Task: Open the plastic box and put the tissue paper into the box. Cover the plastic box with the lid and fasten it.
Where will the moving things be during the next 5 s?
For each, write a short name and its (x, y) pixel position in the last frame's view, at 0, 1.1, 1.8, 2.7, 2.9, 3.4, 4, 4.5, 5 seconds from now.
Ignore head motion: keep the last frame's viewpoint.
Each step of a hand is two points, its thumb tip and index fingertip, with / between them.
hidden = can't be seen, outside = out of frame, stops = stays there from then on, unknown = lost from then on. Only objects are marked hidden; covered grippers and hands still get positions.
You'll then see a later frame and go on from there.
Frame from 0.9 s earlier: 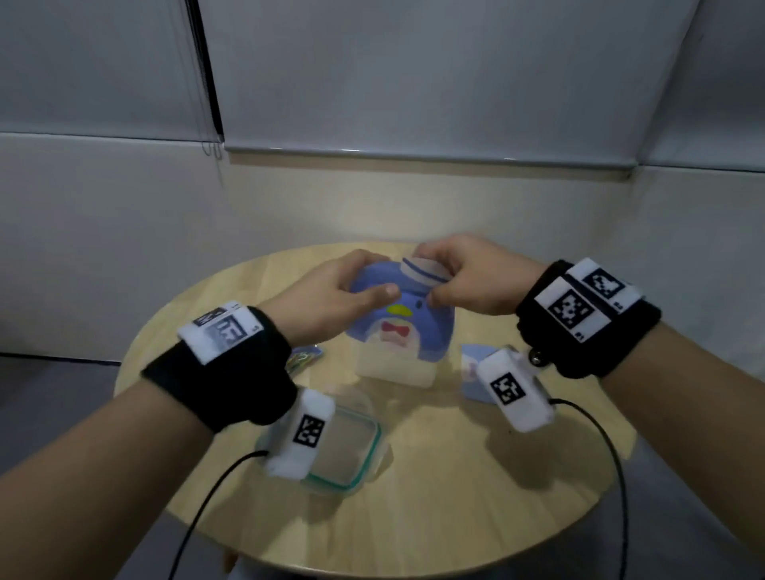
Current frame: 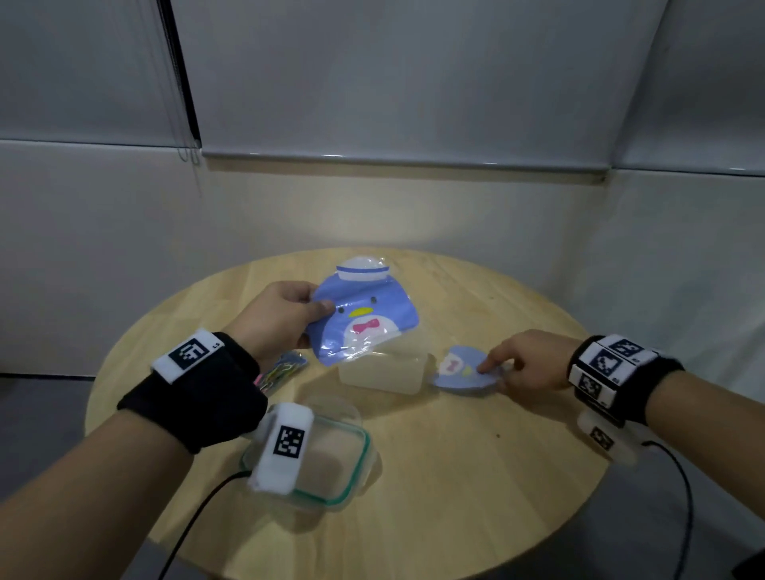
large blue penguin tissue packet: (362, 313) (368, 312) (378, 337) (381, 371) (390, 379) (382, 376) (372, 378) (376, 387) (385, 383)
clear plastic box: (386, 367) (386, 367) (393, 369) (377, 390) (378, 395) (378, 396) (372, 391) (380, 398) (384, 393)
clear lid with green seal: (316, 462) (316, 462) (316, 462) (316, 462) (316, 462) (316, 462) (282, 478) (276, 556) outside
left hand: (329, 307)/(337, 308) (353, 322)/(364, 308) (358, 336)/(371, 334) (375, 363)/(375, 364) (381, 387)/(367, 384) (376, 384)/(373, 393) (281, 451)/(274, 406) outside/(313, 459) (280, 467)/(284, 444)
right hand: (499, 378)/(481, 372) (397, 313)/(378, 309) (401, 347)/(397, 354) (402, 375)/(387, 375) (426, 366)/(401, 378) (392, 393)/(389, 391) (395, 409)/(399, 407) (407, 416)/(407, 406) (420, 415)/(409, 399)

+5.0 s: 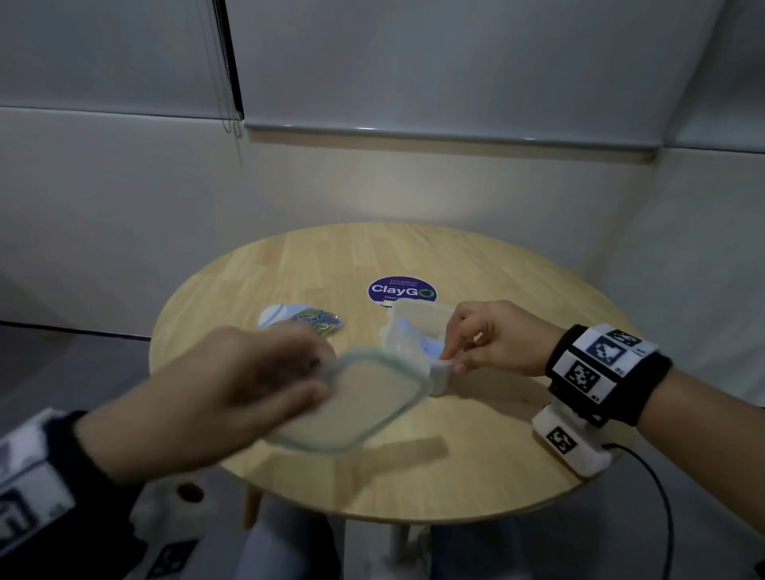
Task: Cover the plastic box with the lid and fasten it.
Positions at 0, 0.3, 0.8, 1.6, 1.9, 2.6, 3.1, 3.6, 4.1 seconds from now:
clear plastic box: (418, 349) (412, 367) (415, 368) (415, 380) (417, 378) (419, 380) (419, 376) (401, 380) (419, 327)
clear lid with green seal: (350, 402) (406, 293) (416, 317) (425, 329) (423, 328) (426, 330) (424, 324) (418, 324) (421, 291)
bag of colored paper clips: (300, 319) (300, 319) (300, 319) (300, 319) (300, 319) (300, 319) (300, 319) (300, 319) (360, 318)
left hand: (334, 388)/(336, 373) (368, 283)/(380, 289) (382, 320)/(376, 325) (403, 318)/(395, 329) (392, 319)/(388, 326) (392, 324)/(374, 329) (400, 314)/(403, 283) (436, 314)/(434, 309) (361, 329)/(364, 313)
right hand: (451, 373)/(441, 358) (448, 374)/(435, 362) (460, 355)/(452, 346) (450, 343)/(448, 346) (450, 340)/(449, 349) (445, 334)/(471, 353) (416, 345)/(447, 315) (422, 363)/(418, 340) (435, 325)/(423, 301)

